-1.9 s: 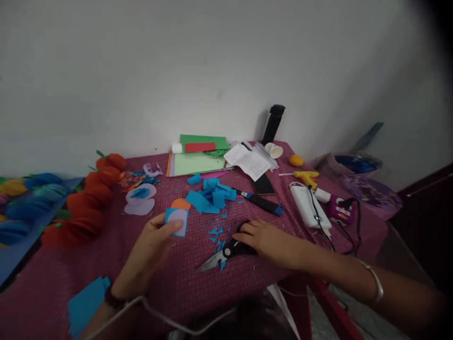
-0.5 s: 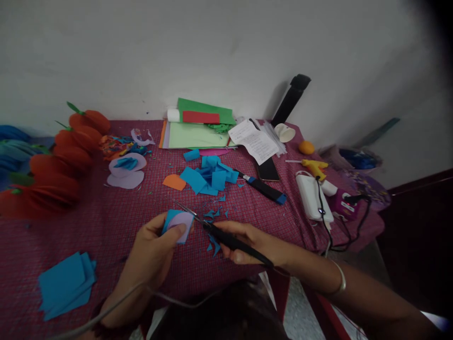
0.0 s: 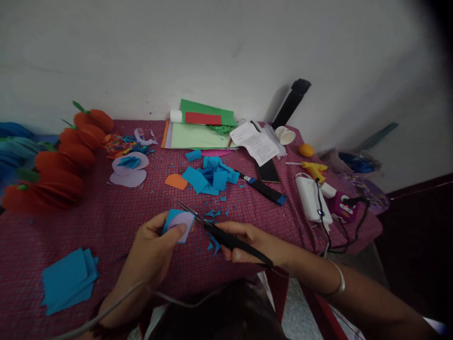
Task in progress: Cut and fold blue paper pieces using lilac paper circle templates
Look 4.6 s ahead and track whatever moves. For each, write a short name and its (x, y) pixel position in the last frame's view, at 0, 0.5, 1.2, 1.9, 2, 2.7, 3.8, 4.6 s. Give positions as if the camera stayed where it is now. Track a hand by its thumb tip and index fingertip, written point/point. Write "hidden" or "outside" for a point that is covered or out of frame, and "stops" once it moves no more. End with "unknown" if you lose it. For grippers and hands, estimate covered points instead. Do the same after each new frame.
black-handled scissors: (226, 239) (228, 238) (228, 236) (233, 219) (253, 223) stops
blue paper with lilac circle template: (180, 225) (182, 224) (186, 223) (197, 247) (198, 248) (204, 244) (227, 244) (210, 221)
left hand: (191, 225)/(185, 224) (192, 224)/(186, 225) (196, 224)/(191, 221) (185, 245)/(205, 238) (186, 247)/(207, 240) (202, 240)/(210, 244) (212, 258)/(222, 257) (208, 228)/(208, 227)
right hand: (230, 264)/(209, 233) (233, 263)/(211, 234) (231, 258)/(215, 235) (243, 230)/(234, 222) (239, 236)/(231, 227) (212, 241)/(214, 244) (213, 233)/(213, 240) (214, 224)/(215, 227)

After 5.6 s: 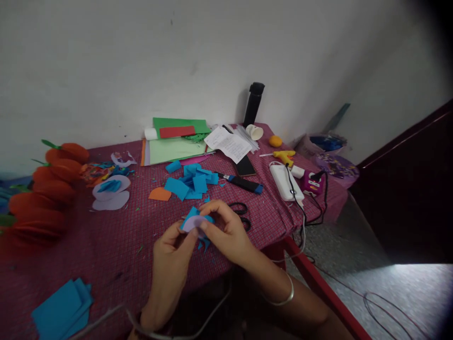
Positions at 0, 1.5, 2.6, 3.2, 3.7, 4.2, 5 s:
black-handled scissors: (237, 212) (237, 212) (227, 216) (226, 241) stops
blue paper with lilac circle template: (195, 222) (198, 232) (183, 246) (186, 262) stops
left hand: (197, 227)/(197, 222) (198, 235)/(197, 237) (182, 243)/(172, 256) (185, 258)/(176, 266) (187, 255)/(181, 261) (189, 256)/(185, 260) (189, 255)/(183, 264)
right hand: (201, 223)/(201, 218) (198, 227)/(204, 222) (237, 231)/(217, 212) (236, 257)/(210, 240) (239, 256)/(213, 239) (241, 255)/(215, 242) (237, 256)/(216, 242)

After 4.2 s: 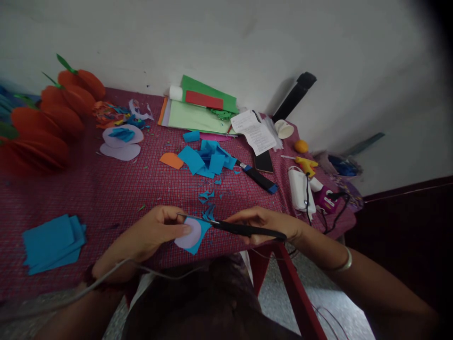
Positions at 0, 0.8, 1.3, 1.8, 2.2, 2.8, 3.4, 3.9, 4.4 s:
black-handled scissors: (237, 229) (236, 230) (234, 227) (233, 211) (211, 229) (216, 207) (251, 201) (251, 201) (211, 209)
blue paper with lilac circle template: (191, 234) (190, 235) (190, 234) (177, 194) (168, 173) (192, 202) (204, 210) (193, 215) (167, 209)
left hand: (194, 230)/(189, 233) (194, 230)/(186, 236) (194, 229)/(183, 234) (177, 192)/(172, 196) (169, 174)/(162, 187) (189, 202)/(175, 226) (201, 210)/(196, 222) (196, 213)/(196, 212) (170, 204)/(165, 204)
right hand: (249, 247)/(222, 225) (243, 247)/(221, 225) (242, 245)/(221, 225) (249, 231)/(225, 206) (212, 265)/(199, 212) (218, 215)/(212, 193) (207, 221)/(212, 216) (206, 218)/(209, 214) (221, 220)/(214, 208)

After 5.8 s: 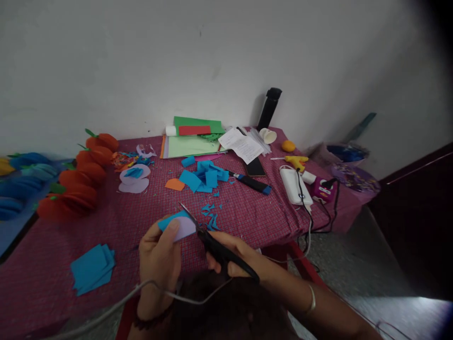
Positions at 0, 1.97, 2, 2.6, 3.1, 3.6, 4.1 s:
black-handled scissors: (214, 247) (219, 243) (219, 243) (230, 244) (234, 238) stops
blue paper with lilac circle template: (178, 227) (185, 224) (185, 224) (188, 224) (192, 223) (195, 223) (196, 223)
left hand: (179, 221)/(178, 226) (185, 222)/(186, 221) (185, 222)/(186, 221) (190, 219)/(190, 231) (195, 218)/(194, 230) (199, 220)/(198, 232) (199, 219)/(198, 230)
right hand: (230, 277)/(201, 247) (225, 275)/(211, 236) (225, 275)/(211, 237) (237, 273)/(217, 238) (243, 265)/(222, 232) (243, 265)/(222, 234) (242, 261)/(222, 230)

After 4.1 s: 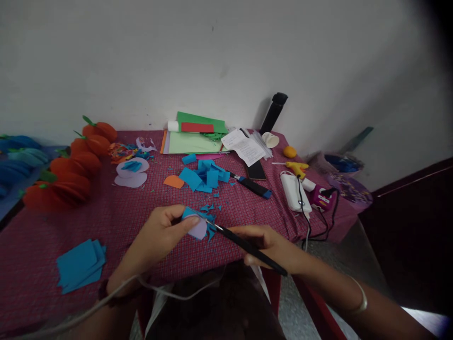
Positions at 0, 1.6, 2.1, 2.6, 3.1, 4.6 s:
black-handled scissors: (239, 242) (240, 213) (234, 213) (240, 215) (227, 249) (217, 246)
blue paper with lilac circle template: (196, 224) (202, 240) (184, 221) (168, 219) (164, 214) (189, 230)
right hand: (243, 266)/(223, 232) (205, 249)/(211, 243) (231, 227)/(226, 218) (256, 227)/(242, 213) (258, 290)/(217, 245) (227, 277)/(206, 243)

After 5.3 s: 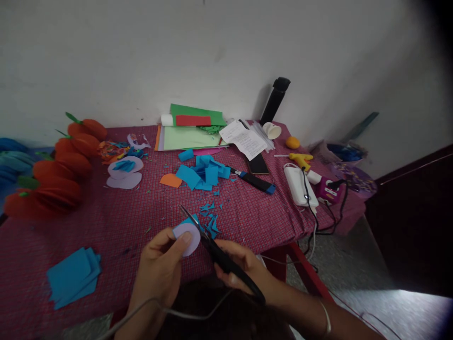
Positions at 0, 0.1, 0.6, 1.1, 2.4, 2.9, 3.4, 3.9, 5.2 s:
black-handled scissors: (219, 255) (218, 254) (219, 253) (219, 253) (225, 254) (228, 255) (226, 254) (230, 254) hidden
blue paper with lilac circle template: (187, 237) (187, 237) (187, 238) (187, 238) (192, 245) (192, 248) (194, 253) (195, 258) (196, 209)
left hand: (197, 235)/(189, 234) (197, 235)/(189, 233) (196, 234)/(190, 234) (194, 235)/(188, 238) (199, 242)/(190, 249) (197, 245)/(187, 255) (200, 249)/(192, 256) (203, 256)/(202, 254) (196, 211)/(196, 213)
right hand: (222, 284)/(208, 246) (221, 283)/(207, 247) (222, 288)/(210, 244) (224, 286)/(211, 245) (234, 287)/(214, 245) (234, 285)/(214, 245) (239, 285)/(215, 245) (243, 285)/(219, 246) (198, 203)/(200, 208)

